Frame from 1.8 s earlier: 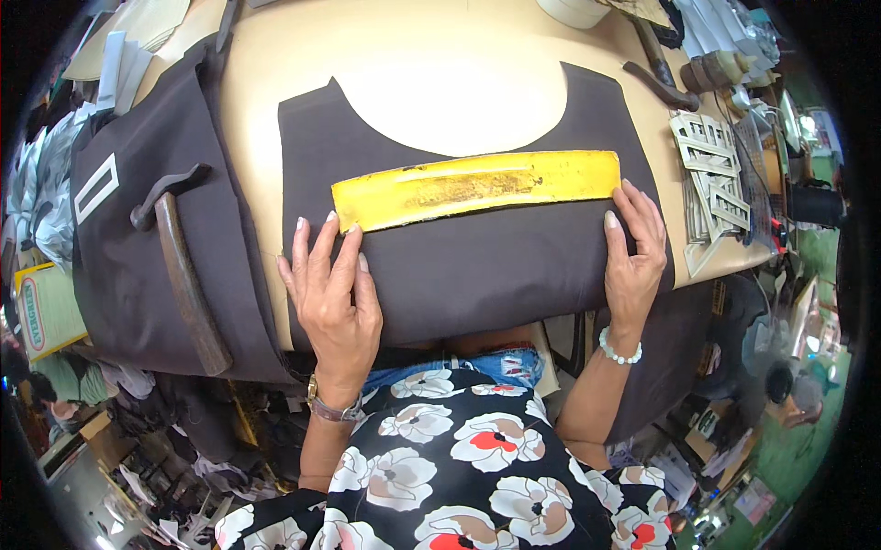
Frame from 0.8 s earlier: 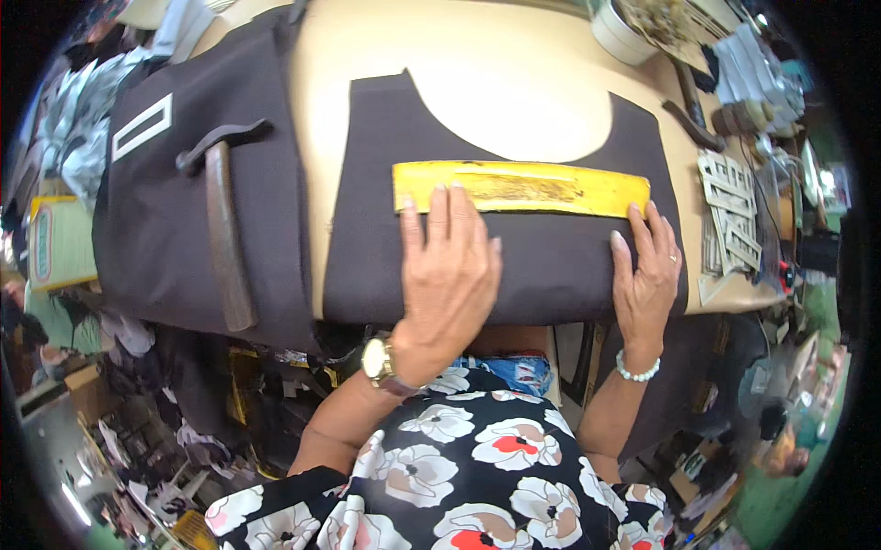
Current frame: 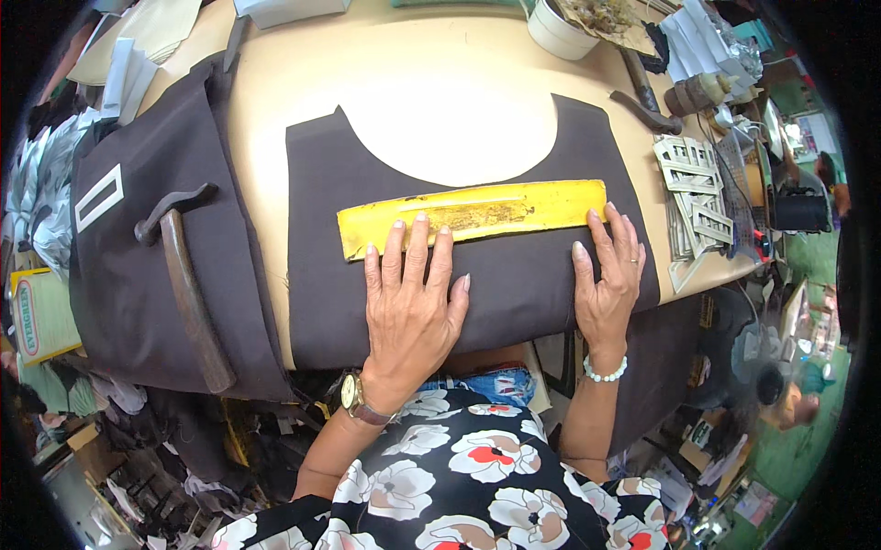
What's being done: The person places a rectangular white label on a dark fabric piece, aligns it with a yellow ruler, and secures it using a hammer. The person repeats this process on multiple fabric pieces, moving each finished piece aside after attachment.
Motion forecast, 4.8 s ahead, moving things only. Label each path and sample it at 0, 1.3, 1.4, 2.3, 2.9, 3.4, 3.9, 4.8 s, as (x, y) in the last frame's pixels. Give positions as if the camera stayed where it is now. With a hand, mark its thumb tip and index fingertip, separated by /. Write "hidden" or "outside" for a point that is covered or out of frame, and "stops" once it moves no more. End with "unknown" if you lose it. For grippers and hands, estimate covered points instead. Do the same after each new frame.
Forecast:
yellow ruler: (475, 212) (483, 197) (482, 196) (516, 204) (487, 210) (480, 210) stops
white rectangular frame label: hidden hidden hidden hidden (634, 185) (493, 262) stops
left hand: (458, 284)/(442, 233) (439, 253)/(434, 219) (438, 248)/(434, 216) (382, 247)/(419, 201) (376, 236)/(419, 186) (389, 254)/(426, 172) (399, 265)/(431, 172) (392, 271)/(428, 175)
right hand: (576, 248)/(590, 214) (570, 214)/(578, 209) (572, 209)/(578, 209) (684, 213)/(699, 200) (709, 241)/(726, 211) (570, 245)/(587, 204) (567, 250)/(585, 210) (562, 253)/(588, 217)

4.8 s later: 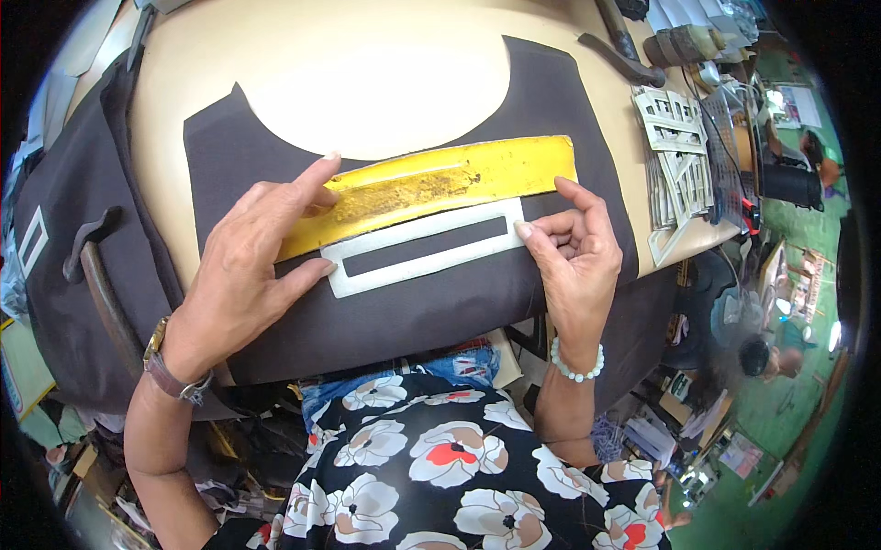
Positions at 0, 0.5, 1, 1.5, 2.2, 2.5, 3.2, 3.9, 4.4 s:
yellow ruler: (424, 186) (424, 186) (424, 186) (424, 186) (424, 186) (424, 186) (375, 34) (352, 19) (352, 19)
dark fabric piece: (434, 296) (434, 296) (434, 296) (434, 296) (434, 296) (434, 296) (434, 296) (340, 361) outside
white rectangular frame label: (425, 246) (424, 251) (434, 239) (418, 247) (424, 249) (427, 242) (427, 242) (327, 361) hidden
left hand: (317, 267)/(340, 152) (326, 292)/(339, 258) (320, 297)/(340, 253) (325, 302)/(341, 262) (324, 314)/(340, 274) (310, 315)/(322, 276) (263, 273)/(219, 233) (197, 423)/(162, 407) unknown
right hand: (522, 226)/(553, 182) (534, 234)/(520, 210) (362, 291)/(346, 229) (531, 243)/(533, 187) (417, 312)/(439, 253) (499, 268)/(520, 228) (431, 60)/(429, 23) (577, 255)/(579, 227) unknown

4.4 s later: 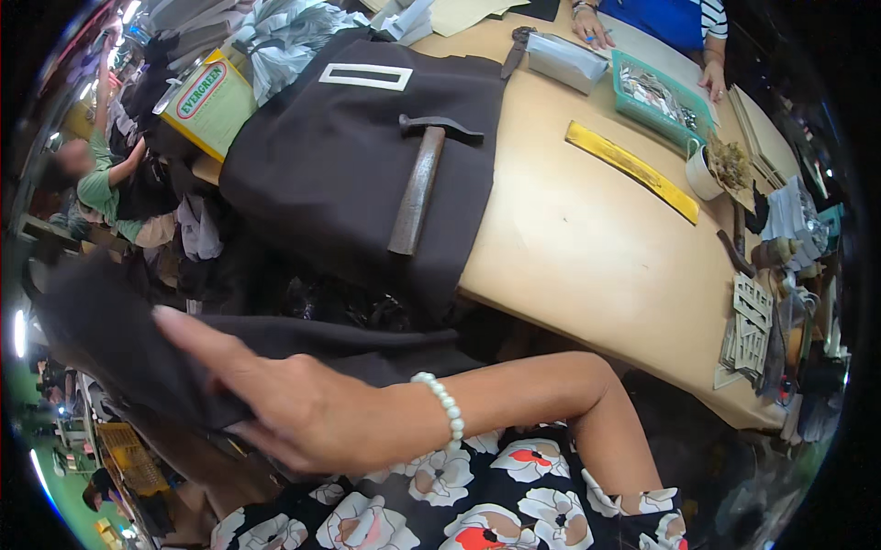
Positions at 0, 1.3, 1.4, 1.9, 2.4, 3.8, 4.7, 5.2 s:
dark fabric piece: (179, 378) (388, 155) (386, 156) (393, 157) (399, 156) (397, 164) (395, 150) (395, 150)
wooden-handled hammer: (420, 181) hidden hidden hidden hidden hidden (564, 158) (420, 177)
left hand: (81, 310)/(63, 293) (349, 59)/(332, 45) (357, 68)/(339, 55) (322, 77)/(321, 75) (378, 70)/(359, 54) (413, 75)/(383, 53) (419, 75)/(384, 60) (408, 78)/(388, 62)
right hand: (251, 419)/(192, 281) (479, 104)/(491, 91) (479, 105)/(493, 91) (485, 106)/(493, 95) (480, 103)/(490, 93) (484, 146)/(493, 141) (546, 166)/(541, 151) (401, 210)/(386, 181)

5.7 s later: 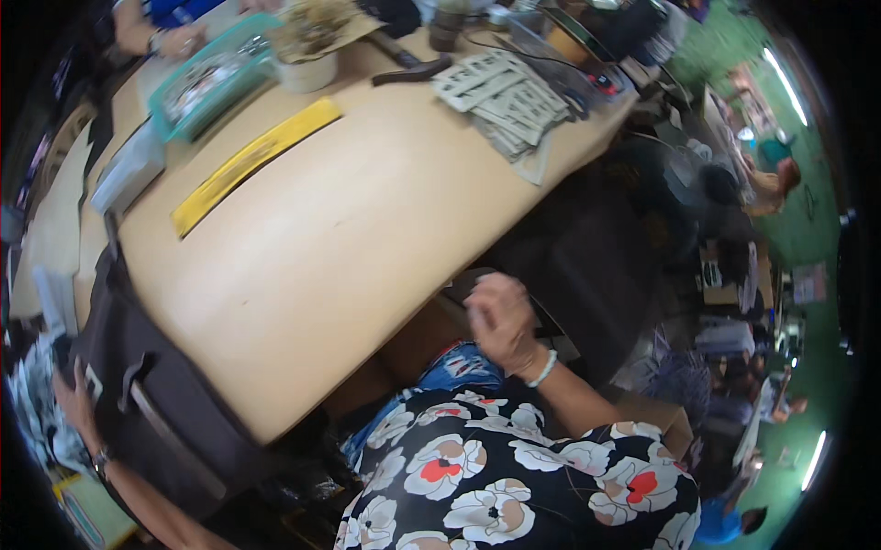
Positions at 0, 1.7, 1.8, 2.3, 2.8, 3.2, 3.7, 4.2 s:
dark fabric piece: hidden hidden hidden (604, 242) (600, 245) (614, 251) (602, 258) (456, 182)
right hand: (476, 313)/(473, 303) (492, 246)/(494, 237) (502, 248)/(505, 244) (527, 232)/(534, 238) (535, 219)/(530, 229) (582, 222)/(576, 217) (686, 265)/(675, 251) (198, 321)/(170, 266)

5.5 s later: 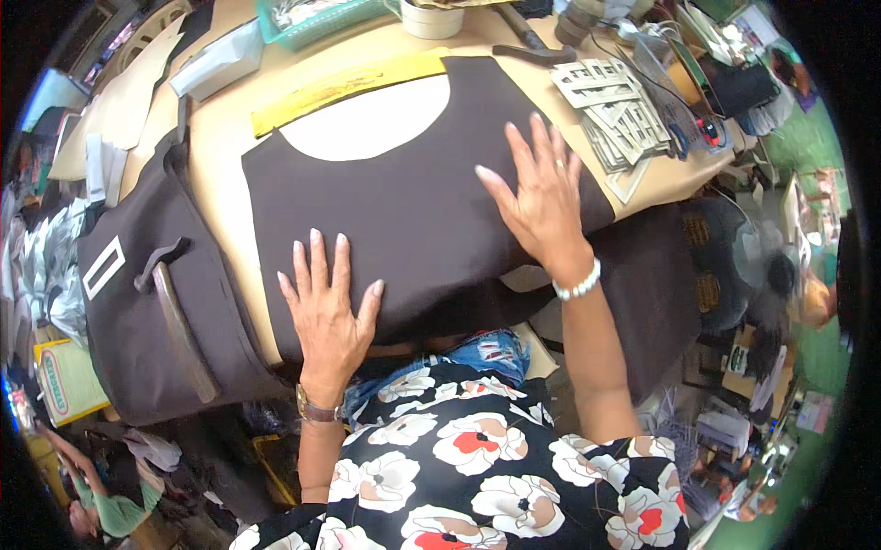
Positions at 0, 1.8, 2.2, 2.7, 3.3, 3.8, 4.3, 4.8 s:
yellow ruler: (347, 84) (387, 175) stops
left hand: (372, 286)/(340, 238) (341, 256)/(279, 221) (315, 263)/(264, 230) (304, 262)/(278, 227) (306, 262)/(294, 233) (305, 263)/(293, 234) (309, 264)/(294, 235) (312, 264)/(299, 238)
right hand: (484, 172)/(515, 127) (501, 165)/(514, 125) (522, 147)/(522, 126) (528, 146)/(520, 125) (506, 154)/(503, 140) stops

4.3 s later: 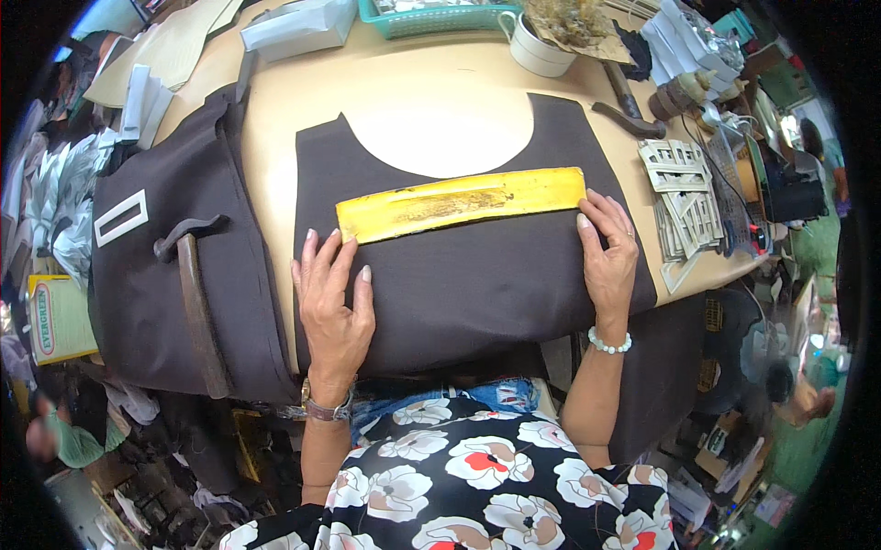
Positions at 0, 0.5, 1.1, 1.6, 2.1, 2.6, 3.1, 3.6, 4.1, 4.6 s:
white rectangular frame label: hidden hidden hidden hidden hidden (743, 175) (564, 142) (500, 242) (479, 248) (477, 249)
left hand: (362, 274)/(354, 239) (365, 274)/(357, 243) (397, 264)/(390, 226) (418, 248)/(420, 210) (411, 245)/(419, 207) (408, 229)/(410, 210) (520, 264)/(493, 200) (372, 219)/(384, 188) (389, 247)/(387, 186) (391, 261)/(387, 187)
right hand: (582, 219)/(584, 202) (583, 220)/(585, 200) (576, 217)/(583, 200) (577, 213)/(590, 190) (648, 179)/(657, 175) (737, 207)/(748, 186) (647, 205)/(641, 188) (583, 242)/(581, 216) (558, 235)/(554, 213) (557, 242)/(568, 215)

